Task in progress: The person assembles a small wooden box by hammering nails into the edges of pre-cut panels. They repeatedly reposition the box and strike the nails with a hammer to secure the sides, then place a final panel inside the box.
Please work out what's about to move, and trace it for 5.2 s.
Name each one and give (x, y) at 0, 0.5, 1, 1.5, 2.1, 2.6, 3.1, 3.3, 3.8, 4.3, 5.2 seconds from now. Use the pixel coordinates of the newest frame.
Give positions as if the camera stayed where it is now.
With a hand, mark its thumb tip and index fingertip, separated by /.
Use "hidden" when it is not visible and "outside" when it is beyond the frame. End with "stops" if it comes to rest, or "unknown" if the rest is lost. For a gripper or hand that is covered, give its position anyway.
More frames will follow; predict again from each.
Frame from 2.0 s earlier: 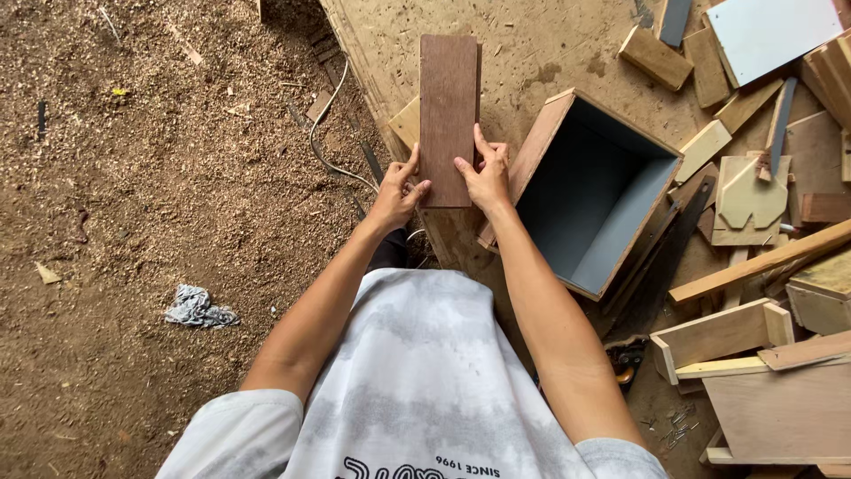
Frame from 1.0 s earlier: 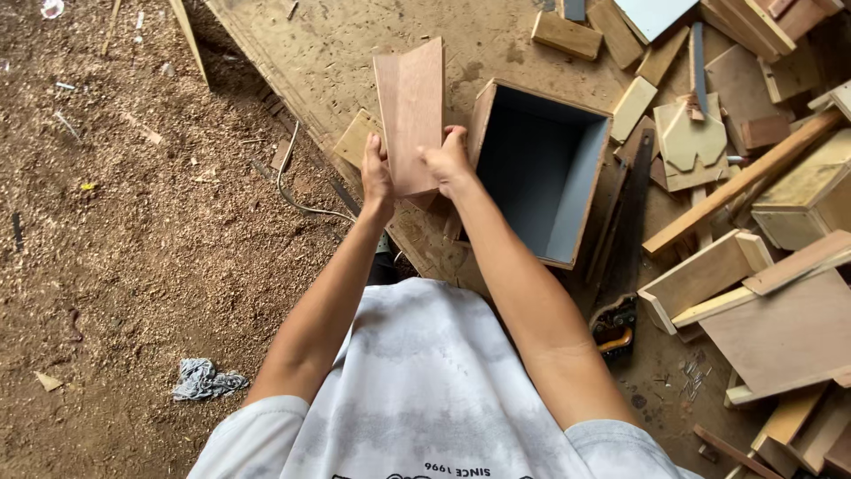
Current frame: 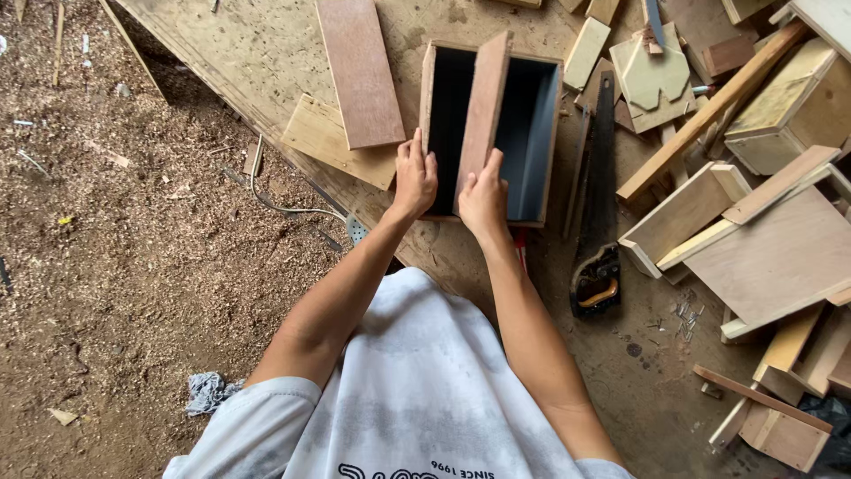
brown plywood panel with one grey face: (484, 117) (479, 120) (476, 107) (471, 142) (463, 121) (459, 129) (475, 143) (481, 151) (493, 154) (490, 157) (478, 156)
open wooden box with grey interior: (489, 136) (497, 133) (458, 144) (477, 151) (475, 137) (472, 142) (487, 131) (485, 141) stops
left hand: (431, 154)/(416, 127) (432, 155)/(420, 130) (417, 183)/(388, 156) (410, 112)/(397, 59) (392, 115)/(383, 91) (390, 105)/(382, 103) (416, 141)/(396, 86) (443, 135)/(447, 106) (433, 131)/(433, 117) (431, 130)/(432, 118) (505, 165)/(496, 156)
right hand: (473, 171)/(490, 150) (470, 137)/(497, 116) (482, 121)/(501, 54) (469, 150)/(489, 103) (478, 147)/(487, 124) (480, 160)/(481, 136) (502, 164)/(498, 144) (511, 168)/(509, 146) (541, 184)/(547, 170) (538, 185)/(544, 174) (529, 199)/(556, 175)

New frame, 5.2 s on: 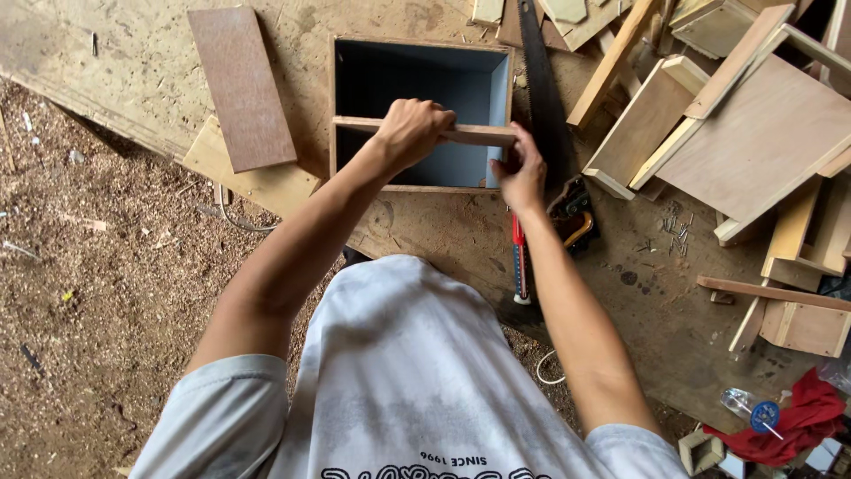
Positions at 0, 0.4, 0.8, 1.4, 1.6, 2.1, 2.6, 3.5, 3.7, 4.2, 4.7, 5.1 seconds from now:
brown plywood panel with one grey face: (425, 130) (425, 128) (422, 130) (426, 129) (424, 134) (415, 152) (417, 148) (424, 144) (418, 150) (423, 144) (439, 132) (426, 123)
left hand: (455, 132)/(443, 125) (448, 128)/(446, 126) (440, 125)/(440, 125) (445, 121)/(442, 120) (446, 140)/(444, 116) (459, 140)/(452, 119) (428, 190)/(444, 114) (431, 186)/(448, 109) (435, 193)/(449, 116) (424, 154)/(425, 144) (437, 132)/(429, 133) (378, 138)/(335, 100)
right hand: (491, 158)/(511, 125) (499, 162)/(511, 137) (496, 162)/(507, 142) (486, 156)/(523, 128) (486, 138)/(507, 117) (456, 194)/(472, 116) (463, 187)/(502, 117) (453, 195)/(511, 132) (448, 197)/(467, 120) (443, 164)/(433, 136) (448, 136)/(443, 127) (438, 130)/(391, 102)

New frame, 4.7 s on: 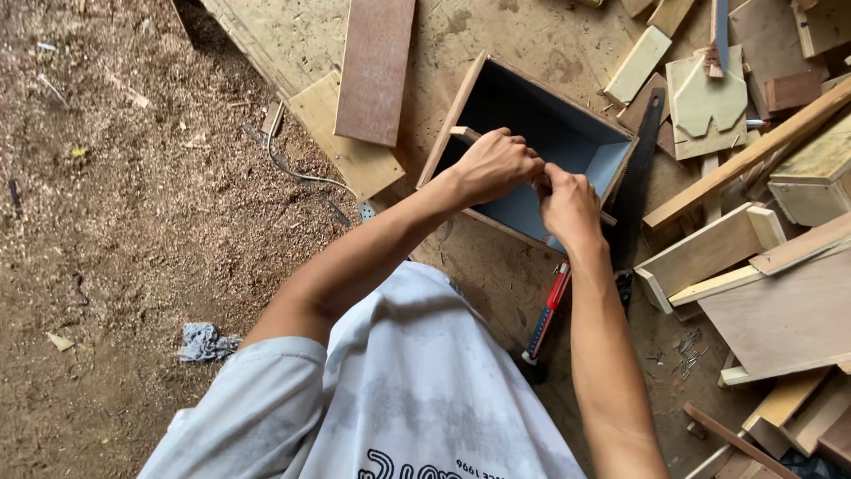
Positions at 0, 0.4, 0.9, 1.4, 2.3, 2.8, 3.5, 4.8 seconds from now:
brown plywood panel with one grey face: (532, 176) (529, 164) (528, 164) (527, 170) (540, 146) (564, 154) (501, 196) (443, 250)
hand saw with black and orange handle: (630, 202) (630, 202) (630, 202) (630, 202) (630, 202) (630, 202) (630, 202) (638, 219)
left hand: (530, 175)/(523, 172) (478, 154)/(455, 102) (439, 153)/(446, 107) (442, 148)/(449, 100) (456, 181)/(425, 132) (421, 190)/(397, 152) (488, 243)/(522, 170) (452, 283)/(456, 233)
right hand: (537, 182)/(537, 172) (535, 175)/(510, 131) (524, 170)/(509, 134) (540, 178)/(504, 143) (538, 148)/(552, 133) (555, 160)/(579, 145) (515, 206)/(522, 193) (623, 311)/(630, 310)

